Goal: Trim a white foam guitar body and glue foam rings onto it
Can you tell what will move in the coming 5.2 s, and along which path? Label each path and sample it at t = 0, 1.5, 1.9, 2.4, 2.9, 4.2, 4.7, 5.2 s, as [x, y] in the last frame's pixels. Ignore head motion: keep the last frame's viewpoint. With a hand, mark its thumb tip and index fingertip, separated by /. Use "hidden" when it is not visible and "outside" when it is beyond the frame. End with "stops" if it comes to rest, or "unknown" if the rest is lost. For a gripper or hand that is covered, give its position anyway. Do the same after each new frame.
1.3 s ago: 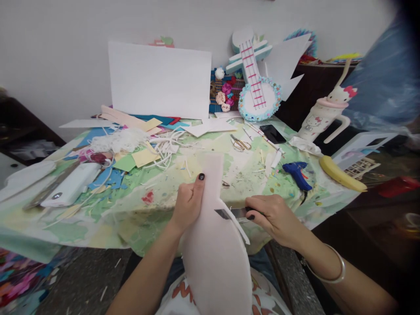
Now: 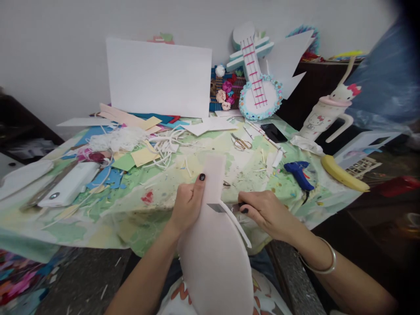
white foam guitar body: [215, 245] [211, 235] [212, 236] [209, 237] [208, 237] [209, 239] [198, 218] [187, 208]
green and black utility knife: [240, 208] [243, 177] [243, 179] [235, 185] [228, 187] [229, 193] [231, 173] [241, 157]
thin white foam offcut strip: [237, 223] [240, 207] [239, 207] [235, 217] [235, 217] [235, 217] hidden hidden
left hand: [204, 177]/[193, 199] [202, 168]/[191, 194] [202, 169]/[190, 193] [202, 167]/[189, 188] [204, 167]/[191, 190] [204, 172]/[191, 193] [190, 163]/[184, 186] [173, 156]/[170, 178]
right hand: [240, 208]/[244, 213] [222, 190]/[224, 192] [223, 191]/[225, 194] [231, 199]/[240, 196] [225, 194]/[234, 194] [229, 200]/[233, 201] [214, 187]/[216, 188] [223, 160]/[225, 163]

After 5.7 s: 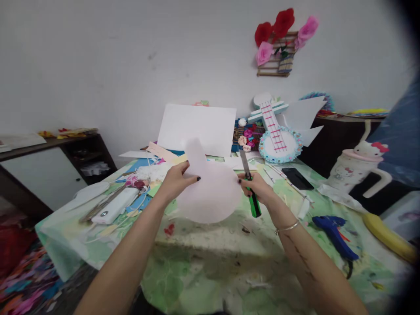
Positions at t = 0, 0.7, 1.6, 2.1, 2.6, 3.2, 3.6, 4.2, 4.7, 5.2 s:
white foam guitar body: [207, 187] [226, 173] [231, 168] [231, 165] [230, 165] [227, 157] [233, 154] [242, 167] [229, 166] [224, 170]
green and black utility knife: [250, 184] [257, 182] [259, 183] [260, 183] [262, 180] [260, 179] [267, 175] [268, 175] [255, 177] [248, 182]
left hand: [200, 177]/[196, 175] [214, 174]/[213, 169] [223, 187]/[221, 184] [222, 187]/[220, 182] [222, 184]/[219, 180] [219, 173]/[208, 161] [218, 175]/[212, 165] [240, 176]/[241, 170] [245, 174]/[243, 171] [240, 178]/[240, 170]
right hand: [236, 181]/[235, 180] [249, 176]/[253, 173] [251, 176]/[255, 173] [255, 172]/[258, 171] [255, 172]/[257, 166] [252, 171]/[254, 165] [258, 169]/[261, 163] [259, 173]/[255, 170] [251, 176]/[249, 175] [247, 180]/[243, 182]

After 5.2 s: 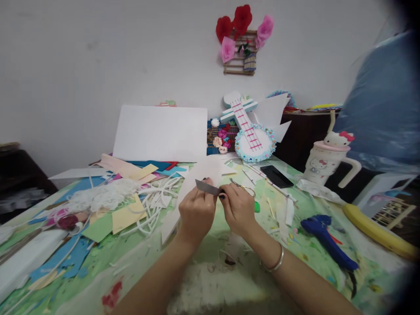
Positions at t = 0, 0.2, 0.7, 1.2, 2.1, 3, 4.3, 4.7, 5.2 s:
green and black utility knife: [224, 194] [225, 194] [224, 193] [227, 191] [230, 187] [231, 187] [230, 189] stops
left hand: [213, 191]/[212, 180] [214, 192]/[213, 183] [211, 189]/[209, 185] [213, 193]/[213, 187] [212, 195]/[213, 185] [218, 188]/[214, 181] [213, 190]/[210, 185] [214, 191]/[213, 194] [214, 194]/[213, 190]
right hand: [222, 194]/[219, 195] [222, 194]/[218, 192] [222, 193]/[217, 185] [224, 192]/[219, 185] [227, 188]/[223, 185] [229, 188]/[225, 183] [226, 189]/[224, 185] stops

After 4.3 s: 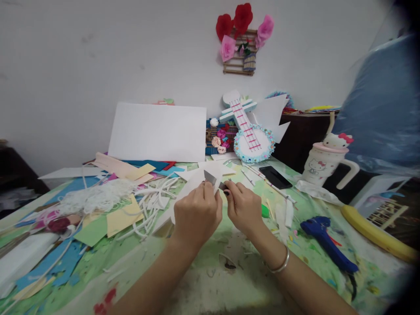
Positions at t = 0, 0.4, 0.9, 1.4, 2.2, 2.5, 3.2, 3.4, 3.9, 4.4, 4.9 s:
white foam guitar body: [191, 186] [194, 186] [194, 185] [195, 184] [193, 186] [193, 187] [195, 186] [193, 186] [193, 186] [192, 189] [201, 183]
left hand: [214, 192]/[210, 187] [215, 193]/[213, 196] [214, 196]/[213, 192] [210, 198]/[211, 190] [212, 194]/[210, 197] [215, 197]/[214, 196] [209, 200]/[209, 193] [208, 204]/[208, 195] [211, 196]/[208, 199] [210, 198]/[208, 194] [206, 200]/[202, 190]
right hand: [226, 191]/[224, 187] [226, 193]/[223, 186] [225, 192]/[222, 188] [229, 187]/[224, 186] [225, 194]/[222, 187] [225, 194]/[222, 186] [227, 190]/[222, 187] [224, 194]/[221, 189] [223, 195]/[220, 188] [223, 195]/[219, 189] [232, 183]/[227, 187]

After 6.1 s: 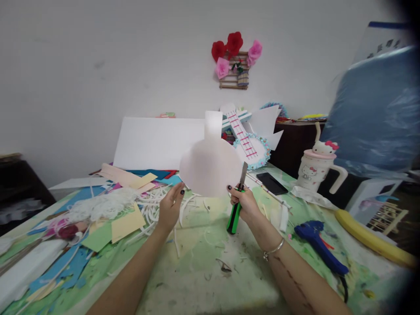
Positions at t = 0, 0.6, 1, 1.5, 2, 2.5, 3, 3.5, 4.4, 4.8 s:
white foam guitar body: [212, 164] [204, 169] [202, 171] [201, 175] [201, 174] [197, 180] [194, 179] [198, 182] [201, 184] [205, 182]
green and black utility knife: [238, 199] [237, 198] [237, 198] [238, 196] [240, 195] [239, 195] [228, 191] [226, 193] [225, 199] [220, 205]
left hand: [183, 190]/[183, 183] [184, 192]/[184, 189] [183, 193]/[182, 193] [180, 191]/[182, 196] [171, 187]/[184, 195] [187, 197]/[186, 191] [191, 199]/[187, 191] [192, 201]/[189, 193] [204, 206]/[188, 189] [213, 204]/[213, 187]
right hand: [228, 187]/[238, 190] [224, 190]/[235, 188] [225, 190]/[233, 187] [227, 187]/[232, 187] [229, 185]/[234, 184] [227, 187]/[230, 184] [222, 191]/[221, 189] [225, 193]/[221, 186] [220, 197]/[223, 207] [212, 206]/[212, 205]

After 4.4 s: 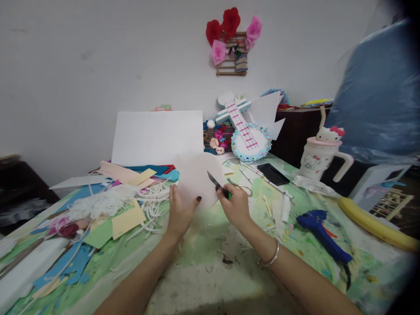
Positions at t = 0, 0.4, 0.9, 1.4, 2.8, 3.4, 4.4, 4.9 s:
white foam guitar body: [199, 178] [202, 176] [196, 181] [194, 183] [205, 185] [195, 186] [202, 183] [205, 185]
green and black utility knife: [224, 192] [218, 199] [216, 202] [216, 202] [220, 199] stops
left hand: [202, 200]/[186, 184] [212, 197]/[211, 180] [206, 200]/[207, 187] [204, 202]/[206, 184] [208, 200]/[206, 196] [203, 207]/[206, 199] [203, 199]/[201, 206] [208, 204]/[207, 206]
right hand: [219, 191]/[223, 200] [210, 199]/[211, 199] [209, 201]/[211, 201] [209, 201]/[211, 201] [213, 199]/[216, 201] stops

